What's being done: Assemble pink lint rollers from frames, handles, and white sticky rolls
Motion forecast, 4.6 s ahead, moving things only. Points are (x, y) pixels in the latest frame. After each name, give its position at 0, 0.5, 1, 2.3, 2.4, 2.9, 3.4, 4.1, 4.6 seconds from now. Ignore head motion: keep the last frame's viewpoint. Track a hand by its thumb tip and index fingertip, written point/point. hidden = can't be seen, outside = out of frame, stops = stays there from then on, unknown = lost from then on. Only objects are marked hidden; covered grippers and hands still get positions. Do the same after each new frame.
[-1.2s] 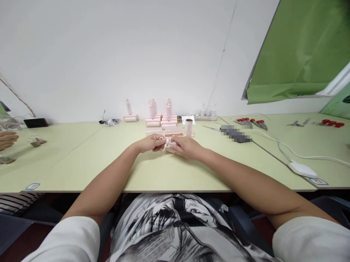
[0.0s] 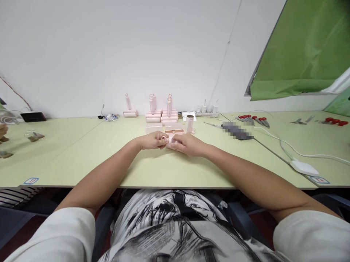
pink lint roller handle with loop: (170, 138) (171, 132) (163, 136) (154, 122) (154, 122) (156, 124) (159, 128) stops
pink roller frame with white roll: (174, 146) (174, 146) (178, 146) (182, 126) (182, 126) (185, 129) (183, 131) stops
left hand: (172, 142)/(164, 148) (178, 138)/(174, 139) (167, 123)/(163, 132) (161, 118)/(159, 125) (160, 118)/(159, 125) (163, 124)/(163, 122) (167, 129)/(169, 126) stops
right hand: (171, 145)/(175, 148) (174, 130)/(177, 134) (177, 140)/(176, 137) (185, 121)/(178, 127) (186, 120)/(178, 126) (181, 128)/(180, 126) (179, 132)/(178, 129) (178, 132)/(177, 130) (175, 133)/(175, 132)

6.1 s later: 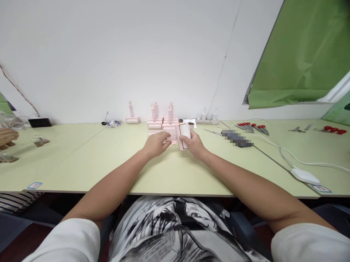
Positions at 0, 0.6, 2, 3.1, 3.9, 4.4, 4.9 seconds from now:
pink lint roller handle with loop: (165, 140) (160, 134) (161, 133) (161, 133) (166, 140) (166, 140) (160, 137)
pink roller frame with white roll: (183, 136) (174, 133) (175, 127) (173, 129) (180, 138) (180, 139) (172, 135)
left hand: (169, 142)/(170, 137) (161, 137)/(162, 132) (164, 136)/(164, 130) (163, 137)/(164, 131) (169, 142)/(169, 137) (170, 143)/(170, 139) (164, 139)/(163, 136)
right hand: (180, 135)/(181, 133) (181, 133)/(181, 127) (193, 128)/(196, 120) (175, 144)/(173, 131) (181, 133)/(181, 124) (183, 130)/(185, 123) (186, 127)/(186, 124)

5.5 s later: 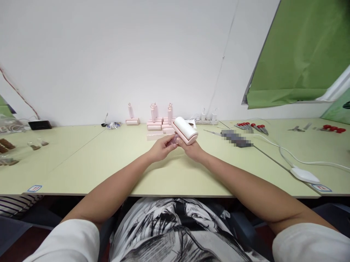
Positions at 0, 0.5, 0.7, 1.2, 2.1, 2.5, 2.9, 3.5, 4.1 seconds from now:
pink lint roller handle with loop: (176, 140) (186, 145) (185, 146) (186, 146) (183, 158) (184, 159) (184, 159) (186, 159) (185, 152)
pink roller frame with white roll: (185, 130) (188, 126) (186, 127) (185, 126) (170, 142) (170, 143) (171, 143) (172, 141) (174, 137)
translucent pink roller cover: (154, 137) (154, 137) (154, 137) (156, 137) (166, 131) (168, 133) (167, 134) (170, 137) (173, 134)
left hand: (178, 145)/(181, 137) (171, 142)/(173, 139) (159, 139)/(161, 133) (154, 138)/(150, 133) (164, 134)/(165, 132) (165, 137)/(168, 132) (166, 136)/(170, 134) (172, 142)/(174, 137) (172, 144)/(170, 132)
right hand: (176, 138)/(173, 135) (181, 132)/(179, 135) (180, 133)/(178, 136) (179, 133)/(179, 142) (170, 144)/(171, 150) (172, 145)/(171, 151) (172, 145)/(172, 151) (173, 143)/(172, 150) (179, 136)/(174, 144)

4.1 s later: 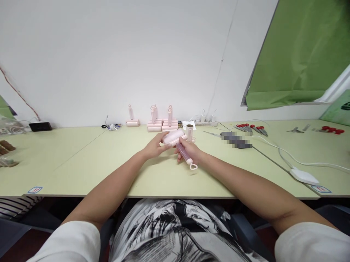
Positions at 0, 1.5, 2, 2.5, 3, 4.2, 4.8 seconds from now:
pink lint roller handle with loop: (185, 154) (133, 126) (134, 125) hidden hidden (129, 114) (129, 114)
pink roller frame with white roll: (174, 138) (137, 137) (140, 134) (135, 133) (133, 135) (132, 126) (131, 125)
translucent pink roller cover: (173, 136) (138, 138) (141, 136) (136, 135) (134, 136) (132, 127) (131, 127)
left hand: (172, 145)/(170, 133) (133, 134)/(129, 134) (144, 135)/(142, 130) (137, 136)/(134, 132) (132, 135)/(130, 131) (132, 126)/(130, 126) (168, 133)/(170, 134)
right hand: (179, 137)/(174, 145) (170, 146)/(168, 152) (169, 150)/(167, 154) (168, 152)/(167, 154) (169, 152)/(168, 155) (171, 153)/(169, 158) (175, 147)/(175, 148)

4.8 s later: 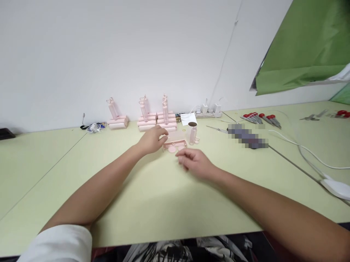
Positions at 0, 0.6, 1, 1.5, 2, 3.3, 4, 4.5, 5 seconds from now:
white sticky roll: (192, 132) (192, 132) (196, 131) (205, 136) (185, 157) (178, 155) (183, 149) (182, 144) (180, 147)
round pink end cap: (172, 149) (173, 157) (174, 163) (175, 171) (172, 165) (166, 157) (169, 150) (165, 142) (164, 145)
left hand: (166, 137)/(168, 137) (174, 152)/(175, 149) (175, 162)/(174, 163) (178, 178)/(177, 164) (174, 171)/(172, 169) (171, 168)/(172, 153) (175, 156)/(172, 143) (161, 138)/(158, 135) (164, 140)/(161, 136)
right hand: (177, 159)/(177, 159) (200, 126)/(191, 121) (201, 128)/(198, 127) (217, 125)/(217, 127) (191, 146)/(194, 147) (184, 148)/(188, 151) (189, 139)/(192, 146) (191, 135)/(192, 142) (190, 138)/(190, 143)

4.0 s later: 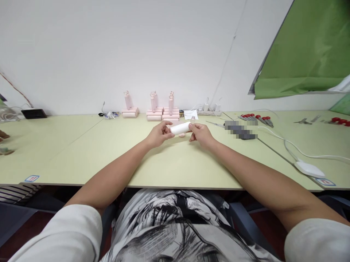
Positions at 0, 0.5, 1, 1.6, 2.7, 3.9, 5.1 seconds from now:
white sticky roll: (180, 128) (180, 123) (178, 125) (168, 123) (170, 128) stops
round pink end cap: (170, 130) (167, 122) (166, 125) (155, 124) hidden hidden (157, 127)
round pink end cap: (182, 135) (182, 135) (182, 135) (182, 135) (184, 131) (183, 129) (182, 125)
left hand: (174, 135)/(173, 126) (165, 118)/(162, 118) (166, 120)/(164, 119) (164, 120)/(162, 120) (167, 125)/(166, 124) stops
right hand: (187, 122)/(189, 130) (189, 120)/(189, 126) (187, 122)/(187, 127) (180, 142)/(177, 132) (181, 135)/(186, 136) (186, 122)/(185, 129) (178, 136)/(180, 139)

